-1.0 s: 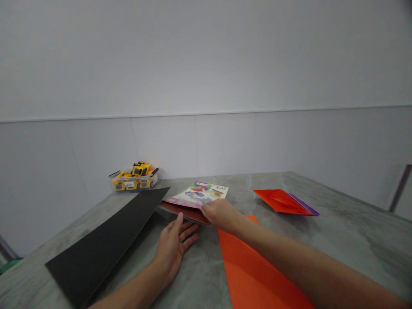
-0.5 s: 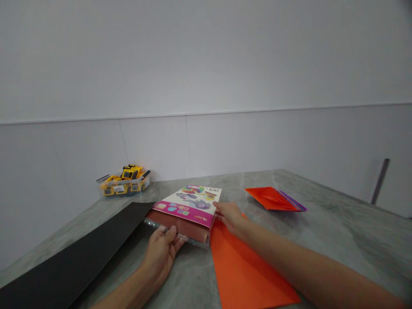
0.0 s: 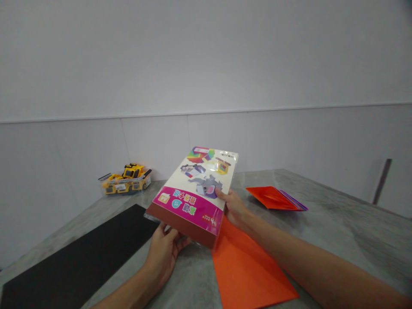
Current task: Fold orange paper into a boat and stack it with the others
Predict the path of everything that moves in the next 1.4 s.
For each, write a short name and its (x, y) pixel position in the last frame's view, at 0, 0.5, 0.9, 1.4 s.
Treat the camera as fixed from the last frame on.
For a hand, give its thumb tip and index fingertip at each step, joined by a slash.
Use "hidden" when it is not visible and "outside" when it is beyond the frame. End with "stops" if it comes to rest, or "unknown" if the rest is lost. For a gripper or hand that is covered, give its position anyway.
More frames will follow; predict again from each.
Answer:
printed paper pack cover in clear sleeve: (198, 185) (200, 171) (205, 181) (211, 181)
brown and peach paper stack: (183, 225) (189, 234) (208, 247) (223, 254)
left hand: (184, 226)/(177, 220) (183, 244)/(181, 226) (187, 229)/(185, 214) (192, 233)/(190, 217)
right hand: (213, 188)/(213, 187) (233, 169)/(218, 176) (240, 161)/(224, 169) (248, 150)/(237, 154)

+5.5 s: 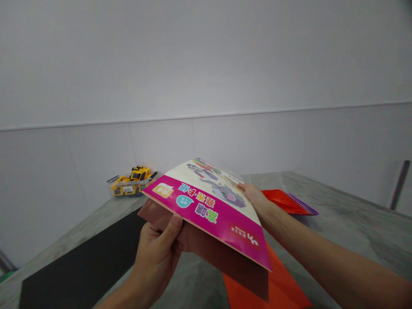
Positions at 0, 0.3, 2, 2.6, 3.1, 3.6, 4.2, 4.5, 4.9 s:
brown and peach paper stack: (207, 246) (207, 246) hidden (149, 173) (205, 222) (194, 230) (238, 276) (242, 289) (242, 291)

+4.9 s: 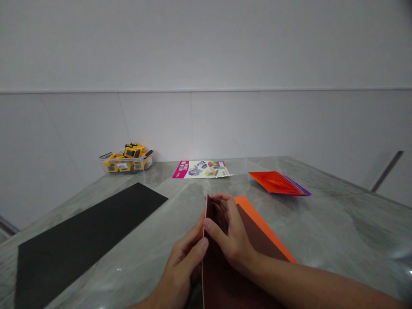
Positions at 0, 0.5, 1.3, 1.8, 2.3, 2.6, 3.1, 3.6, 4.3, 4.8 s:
brown and peach paper stack: (232, 259) (236, 258) (239, 257) (243, 258) (243, 258) (246, 258) (247, 257) (246, 256) (241, 256) (142, 231)
left hand: (208, 238)/(210, 214) (207, 240)/(211, 218) (207, 240)/(211, 220) (205, 240)/(208, 220) (204, 239)/(207, 220) (205, 240)/(209, 221) (204, 240)/(206, 222) (203, 240)/(207, 224) (217, 247)/(217, 228) unknown
right hand: (206, 220)/(212, 200) (207, 219)/(216, 202) (207, 218)/(215, 201) (208, 220)/(217, 202) (208, 220)/(219, 206) (209, 219)/(220, 208) (209, 219)/(215, 202) (210, 219)/(219, 206) (204, 225)/(210, 208) (208, 211)/(204, 200)

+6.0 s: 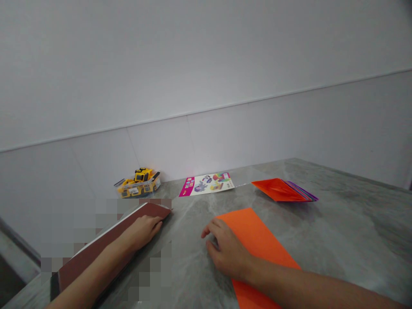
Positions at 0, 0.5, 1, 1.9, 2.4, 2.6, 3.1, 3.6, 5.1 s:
orange paper sheet: (257, 246) (257, 246) (256, 253) (242, 264) (205, 242) (209, 234) (206, 233) (201, 259) (219, 272)
brown and peach paper stack: (113, 240) (109, 247) (104, 255) stops
right hand: (211, 243)/(202, 238) (212, 244)/(204, 241) (238, 212)/(238, 208) (227, 214)/(232, 223) (222, 212)/(221, 210) (226, 207)/(225, 206) (236, 204)/(224, 196) (222, 253)/(202, 227) (220, 254)/(205, 261)

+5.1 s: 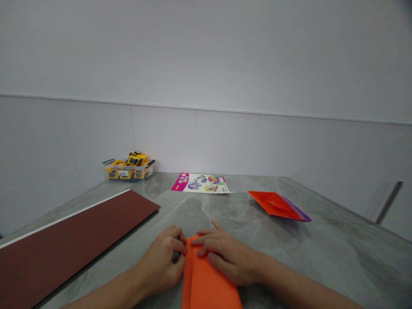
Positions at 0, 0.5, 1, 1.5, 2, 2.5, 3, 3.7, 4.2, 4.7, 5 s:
orange paper sheet: (209, 276) (206, 278) (210, 270) (223, 259) (222, 263) stops
left hand: (180, 256)/(189, 266) (189, 256)/(191, 258) (188, 257)/(189, 263) unknown
right hand: (213, 258)/(196, 262) (206, 262)/(192, 266) (207, 253)/(209, 216) (218, 243)/(207, 219) (210, 253)/(204, 223) (208, 260)/(197, 234) (206, 259)/(193, 239) (204, 264)/(193, 241) unknown

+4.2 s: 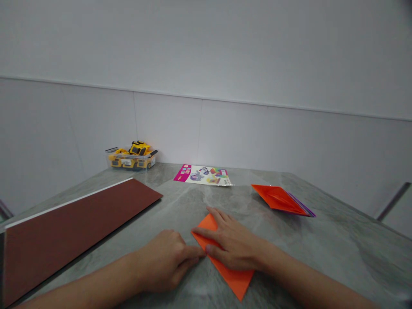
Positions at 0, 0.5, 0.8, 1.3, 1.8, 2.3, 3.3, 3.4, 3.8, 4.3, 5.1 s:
orange paper sheet: (223, 253) (223, 253) (223, 252) (223, 251) (223, 251) (224, 252) (226, 249) (226, 248) (227, 248) (218, 234) (205, 255)
left hand: (197, 260)/(196, 269) (198, 259)/(197, 268) (197, 261)/(199, 269) (198, 261)/(200, 271) (192, 241)/(198, 240) (197, 255)/(208, 253) outside/(229, 274) outside/(229, 275) outside/(228, 276) (192, 214)/(194, 212) (196, 222)/(194, 240)

